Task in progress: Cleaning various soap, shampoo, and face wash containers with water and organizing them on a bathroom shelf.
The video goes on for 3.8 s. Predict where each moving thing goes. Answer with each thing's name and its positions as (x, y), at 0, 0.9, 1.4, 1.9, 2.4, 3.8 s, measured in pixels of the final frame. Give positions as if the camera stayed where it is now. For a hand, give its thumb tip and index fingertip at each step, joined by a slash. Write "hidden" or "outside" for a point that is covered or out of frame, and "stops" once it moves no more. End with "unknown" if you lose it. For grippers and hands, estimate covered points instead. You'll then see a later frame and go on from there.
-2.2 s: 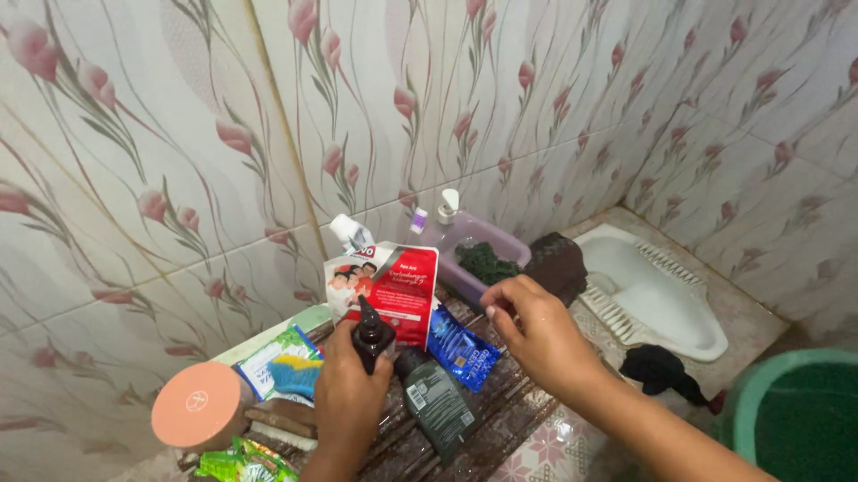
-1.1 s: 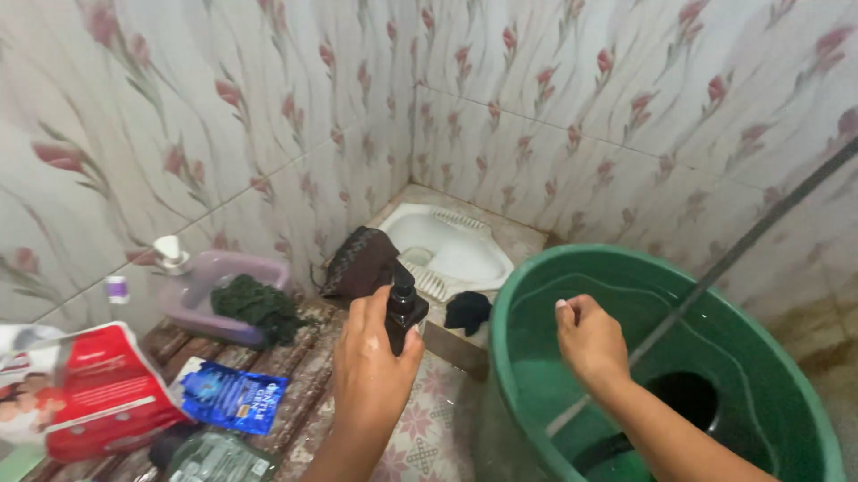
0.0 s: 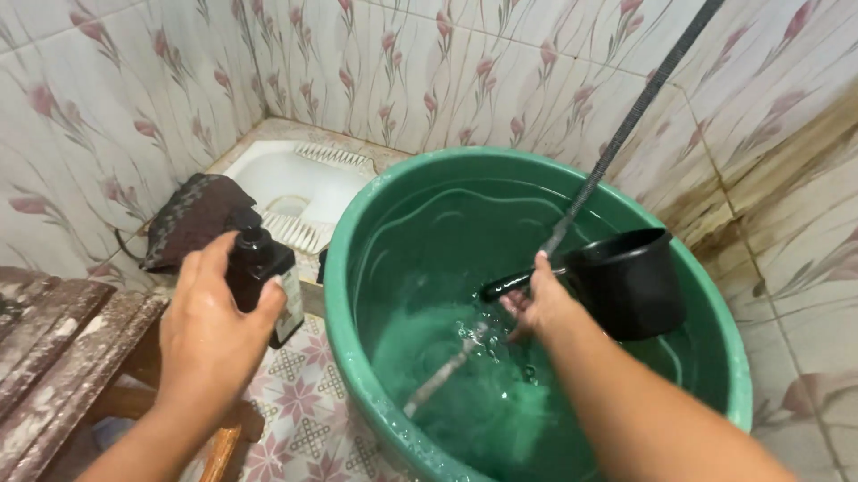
black pump bottle: (264, 281) (153, 260) (46, 258) (12, 254) outside outside
black plastic water dipper: (623, 284) (334, 134) outside outside outside (297, 344)
left hand: (277, 286)/(234, 236) (172, 284)/(124, 208) (58, 284)/outside (37, 288)/outside outside outside
right hand: (538, 249)/(516, 275) (385, 263)/(394, 293) (78, 182)/(150, 260) (42, 127)/(128, 202) (42, 136)/(169, 196) (36, 278)/(98, 157)

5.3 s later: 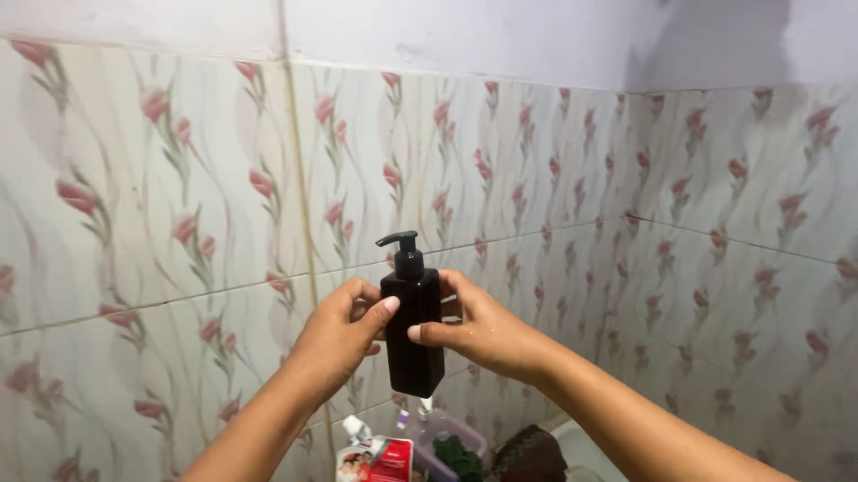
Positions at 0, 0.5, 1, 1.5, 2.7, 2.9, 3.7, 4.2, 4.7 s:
black pump bottle: (413, 328) (67, 371) outside outside outside outside outside stops
left hand: (390, 302)/(385, 309) (166, 344)/(176, 304) outside outside outside outside outside outside outside
right hand: (418, 335)/(418, 286) (196, 342)/(197, 297) outside outside outside outside outside (29, 361)/(52, 342) (143, 480)/(159, 457)

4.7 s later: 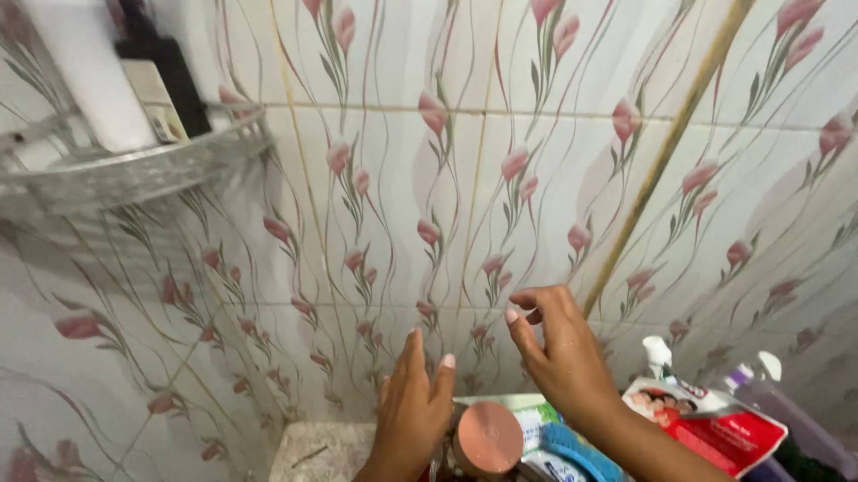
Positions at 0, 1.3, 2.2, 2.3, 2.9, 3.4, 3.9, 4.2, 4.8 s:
round peach jar: (488, 440) (521, 385) (806, 458) (814, 467) outside outside outside outside outside
dark green mesh scrubber: hidden outside outside outside outside outside outside outside (797, 407)
left hand: (447, 363)/(413, 332) (483, 361)/(486, 355) (760, 419)/(732, 422) (766, 424)/(736, 425) (785, 451)/(780, 451) (847, 457)/(851, 472) (829, 444)/(851, 467) (810, 452)/(828, 474) (800, 423)/(797, 433)
right hand: (511, 315)/(519, 297) (528, 402)/(545, 340) outside (844, 480)/(841, 448) outside outside outside outside outside

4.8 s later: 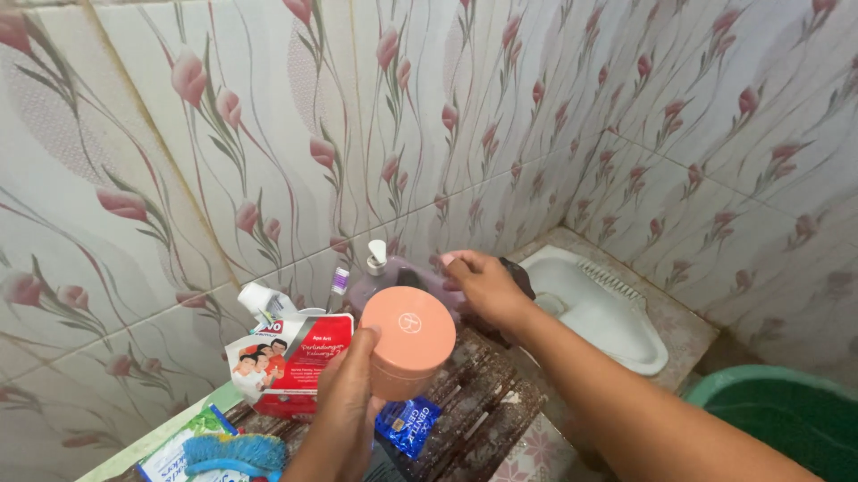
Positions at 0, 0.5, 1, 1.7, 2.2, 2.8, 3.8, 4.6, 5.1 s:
black plastic water dipper: hidden hidden outside outside outside (804, 429) (739, 467) (791, 320) (736, 286)
round peach jar: (406, 340) (531, 346) (665, 417) (717, 453) (701, 453) (672, 411) (645, 412) (637, 429) (566, 422)
left hand: (367, 331)/(386, 331) (501, 326)/(499, 331) (639, 391)/(612, 397) (703, 429)/(686, 427) (686, 430)/(670, 430) (656, 392)/(648, 393) (627, 394)/(619, 395) (609, 399)/(600, 407) (539, 395)/(534, 403)
right hand: (449, 260)/(439, 264) (630, 288)/(628, 301) (852, 475)/(848, 472) outside outside (813, 448)/(807, 457) outside/(773, 447) (724, 349)/(720, 340) (654, 309)/(657, 304)

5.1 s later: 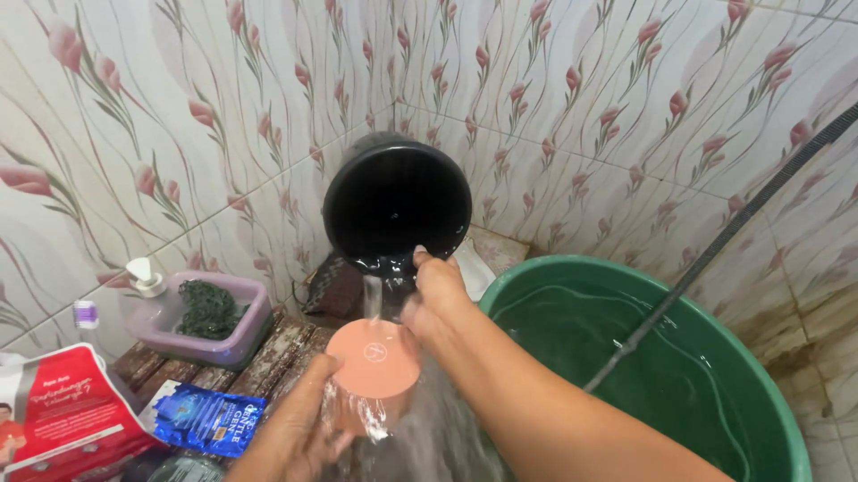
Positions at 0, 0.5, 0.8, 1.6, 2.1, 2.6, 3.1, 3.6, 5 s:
black plastic water dipper: (397, 206) (397, 208) (400, 213) (535, 354) (535, 354) hidden hidden hidden hidden
round peach jar: (373, 374) (380, 358) (383, 358) (383, 316) (323, 247) outside hidden hidden hidden
left hand: (337, 360)/(346, 369) (344, 345)/(353, 355) (358, 349)/(368, 364) (346, 308)/(353, 326) (266, 240)/(290, 258) outside/(17, 186) outside unknown
right hand: (414, 248)/(419, 243) (421, 255)/(426, 245) (416, 264)/(416, 261) (485, 265)/(475, 270) (348, 298)/(365, 177) (25, 213)/(79, 45) unknown

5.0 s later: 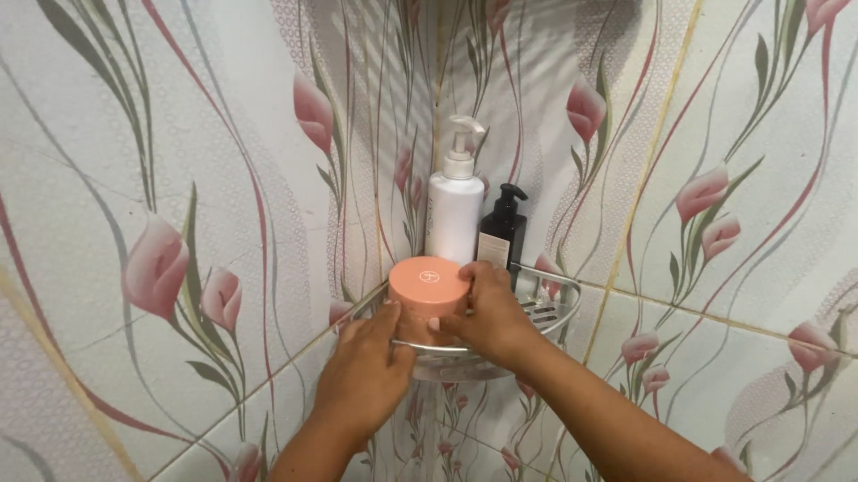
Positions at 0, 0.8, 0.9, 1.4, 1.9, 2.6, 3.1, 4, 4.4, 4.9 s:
round peach jar: (429, 299) (509, 256) (509, 256) (509, 256) hidden hidden hidden hidden hidden hidden
left hand: (401, 346)/(388, 305) (492, 321)/(450, 256) (551, 332)/(504, 265) outside/(813, 400) outside outside outside outside outside outside
right hand: (437, 322)/(460, 271) (607, 294)/(621, 252) (674, 307)/(684, 265) outside outside outside outside outside outside outside

